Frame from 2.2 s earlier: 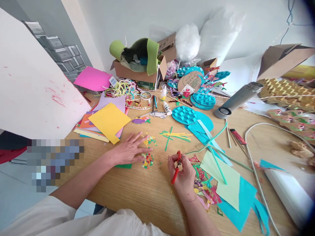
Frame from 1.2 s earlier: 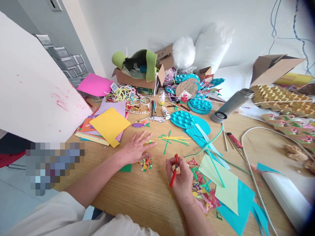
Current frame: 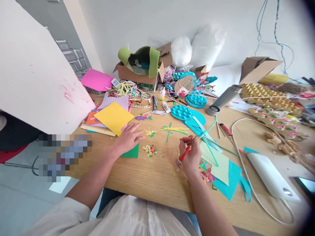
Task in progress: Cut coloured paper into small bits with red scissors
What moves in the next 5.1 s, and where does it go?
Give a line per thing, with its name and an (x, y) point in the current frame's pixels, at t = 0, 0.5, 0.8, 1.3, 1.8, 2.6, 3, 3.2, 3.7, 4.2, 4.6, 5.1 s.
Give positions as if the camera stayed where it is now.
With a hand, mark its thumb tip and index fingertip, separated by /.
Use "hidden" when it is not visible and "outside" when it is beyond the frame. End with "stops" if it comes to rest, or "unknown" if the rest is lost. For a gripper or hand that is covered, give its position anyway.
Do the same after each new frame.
red scissors: (188, 149) (186, 179) (185, 181) (184, 181) (183, 180) (181, 180) (180, 180) (180, 180) (179, 180) (181, 185) stops
left hand: (143, 138)/(144, 132) (138, 143)/(149, 144) (139, 143)/(150, 144) (142, 144)/(152, 145) (148, 147)/(157, 146) (153, 147)/(158, 146) (154, 147)/(157, 147) (154, 146)/(157, 145) (153, 144)/(155, 144) stops
right hand: (183, 141)/(184, 142) (180, 169)/(182, 168) (179, 172)/(180, 171) (178, 171)/(179, 170) (177, 171)/(178, 171) (176, 171)/(176, 171) (175, 171)/(176, 171) (175, 171)/(176, 171) (174, 171)/(174, 172) (176, 176)/(176, 177) stops

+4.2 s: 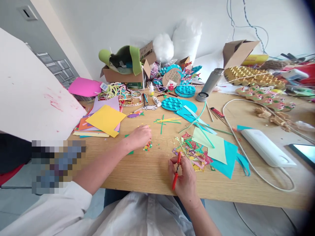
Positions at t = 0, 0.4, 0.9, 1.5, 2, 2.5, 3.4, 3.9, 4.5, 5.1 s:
red scissors: (177, 170) (178, 173) (178, 173) (177, 173) (177, 172) (177, 173) (176, 172) (177, 172) (176, 173) (158, 157)
right hand: (172, 163)/(171, 164) (173, 165)/(173, 165) (173, 165)/(172, 165) (172, 165)/(172, 165) (171, 165)/(171, 165) (171, 164)/(171, 165) (171, 165)/(171, 164) (171, 165)/(171, 165) (171, 165)/(171, 165) (161, 158)/(159, 156)

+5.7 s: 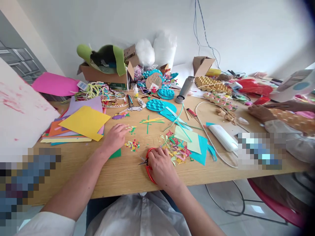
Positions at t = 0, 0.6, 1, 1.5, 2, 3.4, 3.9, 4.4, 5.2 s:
red scissors: (149, 164) (169, 136) (149, 131) (158, 129) (162, 128) (160, 129) (126, 151) (150, 164) (156, 168)
left hand: (122, 133)/(132, 129) (118, 129)/(124, 123) (72, 118)/(71, 115) (78, 119)/(76, 116) (70, 118)/(68, 114) (53, 125)/(44, 124) unknown
right hand: (150, 162)/(149, 161) (158, 130)/(159, 129) (143, 127)/(142, 128) (151, 122)/(150, 122) (155, 121)/(156, 122) (153, 121)/(154, 122) (123, 151)/(124, 149) (151, 161)/(152, 161) (155, 165)/(154, 168)

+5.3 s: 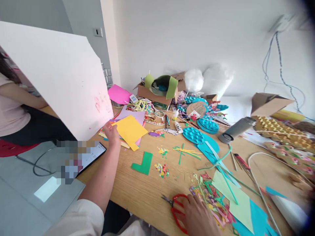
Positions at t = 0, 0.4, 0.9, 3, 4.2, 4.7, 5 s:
red scissors: (179, 210) (178, 202) (178, 202) hidden hidden hidden hidden
yellow paper sheet: (131, 130) (131, 130) (133, 125) hidden (124, 117) (123, 120) (123, 122)
orange paper sheet: (110, 127) (110, 127) (110, 127) hidden (116, 119) (111, 125) (109, 127)
left hand: (116, 126)/(110, 123) (118, 129)/(114, 127) (114, 127)/(114, 127) (113, 131)/(110, 129) (103, 130)/(99, 129) stops
right hand: (183, 210)/(181, 208) (144, 142)/(148, 138) (123, 138)/(130, 133) unknown

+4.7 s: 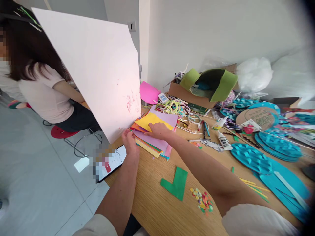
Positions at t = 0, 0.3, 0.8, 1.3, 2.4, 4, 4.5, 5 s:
lilac paper sheet: (157, 140) (157, 140) (157, 140) (157, 140) (157, 140) hidden (158, 115) (167, 109)
left hand: (131, 133)/(128, 130) (131, 132)/(129, 130) (129, 132)/(126, 130) (130, 131)/(127, 129) (138, 137)/(143, 132) (142, 119)/(140, 113) (143, 119)/(143, 120) (143, 116)/(143, 117)
right hand: (145, 133)/(150, 128) (141, 140)/(149, 129) (141, 141)/(149, 130) (141, 141)/(149, 130) (148, 143)/(147, 130) unknown

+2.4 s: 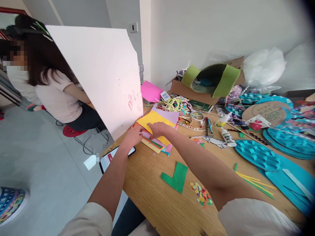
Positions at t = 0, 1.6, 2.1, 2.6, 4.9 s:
lilac paper sheet: (168, 117) hidden (159, 112) (166, 107) (171, 124)
left hand: (139, 134)/(144, 130) (143, 117)/(141, 111) (145, 117)/(145, 118) (145, 114)/(145, 115) (151, 130)/(149, 125)

